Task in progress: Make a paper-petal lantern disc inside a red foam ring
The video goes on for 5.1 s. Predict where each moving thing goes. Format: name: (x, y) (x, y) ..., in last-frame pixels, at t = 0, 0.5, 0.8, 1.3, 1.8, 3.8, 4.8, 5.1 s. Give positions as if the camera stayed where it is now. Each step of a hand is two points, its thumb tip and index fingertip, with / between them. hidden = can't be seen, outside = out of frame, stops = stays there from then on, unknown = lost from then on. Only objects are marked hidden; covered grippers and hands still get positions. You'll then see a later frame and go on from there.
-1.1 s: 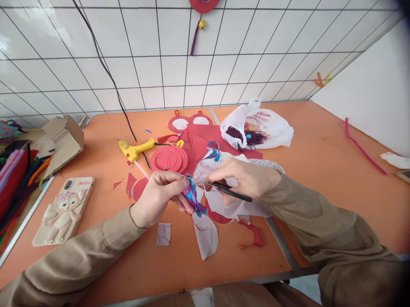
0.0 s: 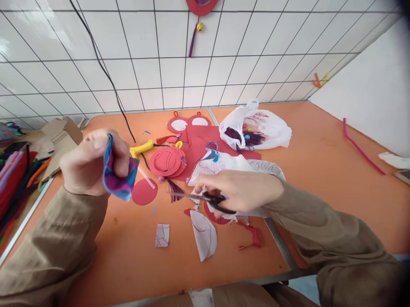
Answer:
black-handled scissors: (204, 198) (189, 224) stops
purple and blue petal-patterned disc: (119, 173) (178, 157) (182, 159) (190, 162) (189, 159) (145, 161) (137, 143) (150, 145)
red foam ring: (167, 160) hidden hidden hidden hidden (170, 161) (181, 153) (188, 198)
left hand: (121, 137)/(128, 156) (170, 157)/(175, 154) (171, 159)/(180, 156) (172, 151)/(184, 151) (185, 153)/(192, 161) (153, 157)/(152, 158) (147, 137)/(143, 137) (156, 137)/(155, 140)
right hand: (212, 203)/(199, 200) (202, 222)/(202, 229) (193, 203)/(203, 207) (192, 161)/(199, 169) (192, 160)/(195, 153) (192, 159)/(190, 159) (188, 148)/(197, 149) (201, 183)/(206, 182)

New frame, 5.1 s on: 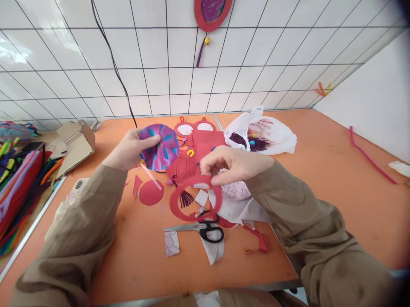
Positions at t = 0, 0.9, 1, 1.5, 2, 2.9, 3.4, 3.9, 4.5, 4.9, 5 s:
purple and blue petal-patterned disc: (160, 148) (178, 166) (177, 163) (182, 155) stops
red foam ring: (195, 199) (211, 208) (211, 208) (211, 208) (211, 208) (211, 208) (211, 208) (211, 208) (211, 212) (183, 156) (182, 156)
red lantern base with yellow loop and tassel: (181, 168) (180, 169) (179, 166) (184, 158) stops
left hand: (166, 140)/(165, 143) (176, 160)/(178, 149) (178, 157)/(179, 148) (184, 152)/(181, 151) (186, 149)/(181, 149) (189, 152)/(184, 150) (183, 154)/(181, 156) (182, 152)/(179, 156) stops
right hand: (209, 185)/(213, 184) (189, 159)/(197, 166) (188, 156)/(197, 164) (194, 149)/(204, 150) (194, 149)/(203, 151) (192, 151)/(198, 153) (190, 158)/(195, 159) (191, 158)/(195, 158) (208, 192)/(210, 191) (196, 150)/(201, 150) (196, 150)/(201, 151)

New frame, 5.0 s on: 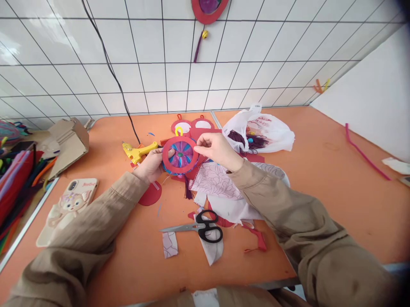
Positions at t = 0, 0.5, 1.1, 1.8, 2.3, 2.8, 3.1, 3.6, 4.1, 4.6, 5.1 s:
left hand: (178, 150)/(175, 153) (169, 140)/(173, 149) (178, 148)/(176, 152) (179, 150)/(178, 152) (181, 149)/(177, 153) (179, 147)/(178, 151) (179, 146)/(176, 149) (178, 146)/(175, 149) (176, 145)/(174, 148) (173, 143)/(170, 148) (178, 147)/(176, 152)
right hand: (194, 148)/(199, 149) (194, 149)/(201, 151) (191, 145)/(190, 141) (191, 147)/(196, 149) (189, 149)/(192, 150) (188, 148)/(190, 150) (188, 149)/(191, 151) (192, 142)/(196, 147) (195, 142)/(197, 148) (193, 150)/(195, 153) (189, 146)/(202, 153)

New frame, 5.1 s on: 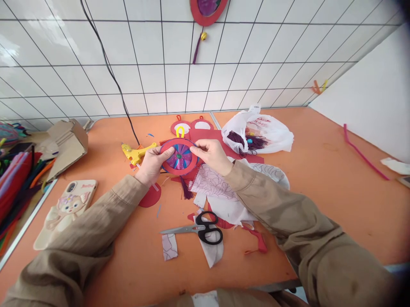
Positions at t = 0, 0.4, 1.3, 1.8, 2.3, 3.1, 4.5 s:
purple and blue petal-patterned disc: (179, 157) (181, 153) (180, 157) (179, 156) (179, 157) (182, 155) (145, 131)
red foam ring: (178, 157) (181, 152) (180, 157) (179, 156) (180, 156) (182, 154) (180, 167)
red lantern base with yellow loop and tassel: (180, 159) (182, 157) (181, 163) (180, 163) (180, 165) (184, 171) (184, 171)
left hand: (178, 148)/(175, 153) (183, 158)/(180, 156) (180, 159)/(177, 158) (178, 155)/(175, 158) (180, 154)/(175, 159) (172, 152)/(174, 156) (138, 130)/(141, 133)
right hand: (188, 147)/(201, 154) (192, 144)/(204, 152) (188, 149)/(204, 155) (190, 150)/(191, 146) (191, 150)/(194, 150) (193, 148)/(195, 152) (188, 156)/(192, 158)

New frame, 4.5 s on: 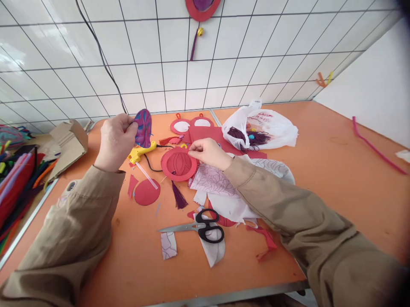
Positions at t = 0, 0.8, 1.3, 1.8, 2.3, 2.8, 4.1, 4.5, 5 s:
purple and blue petal-patterned disc: (142, 128) (175, 153) (186, 147) (181, 137) (181, 139) (180, 139) (180, 162) (180, 155) (178, 153)
left hand: (136, 127)/(138, 130) (168, 144)/(167, 147) (166, 138)/(162, 134) (178, 146)/(170, 128) (174, 145)/(167, 115) (174, 148)/(174, 131) (186, 149)/(174, 165) (185, 147)/(177, 159) (177, 139)/(173, 155)
right hand: (187, 153)/(191, 155) (184, 156)/(181, 149) (190, 138)/(193, 140) (191, 140)/(190, 131) (189, 143)/(187, 129) (188, 142)/(186, 134) (184, 149)/(184, 151) (185, 139)/(182, 147) (181, 154)/(182, 131)

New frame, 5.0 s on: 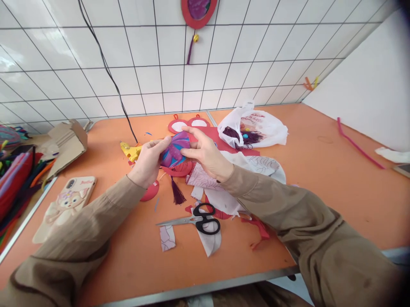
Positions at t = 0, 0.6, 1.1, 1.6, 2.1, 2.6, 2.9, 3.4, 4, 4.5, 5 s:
purple and blue petal-patterned disc: (176, 149) (179, 147) (185, 151) (183, 158) (183, 162) (185, 168) (186, 163) (188, 167) (197, 186) (191, 184) (198, 176)
left hand: (175, 136)/(171, 151) (181, 144)/(174, 151) (187, 150)/(181, 156) (185, 155)/(184, 142) (184, 155)/(175, 156) (187, 157)/(182, 159) (187, 156)/(181, 158) (185, 160)/(182, 164) (195, 189)/(189, 193) (189, 183)/(182, 187) (194, 178)/(192, 174)
right hand: (179, 150)/(179, 130) (178, 150)/(175, 128) (181, 153)/(178, 142) (183, 154)/(180, 148) (179, 145)/(192, 162) (176, 162)/(192, 167) (183, 151)/(189, 158) (186, 165)/(182, 148) (191, 174)/(191, 173) (197, 190)/(187, 160) (192, 172)/(193, 171)

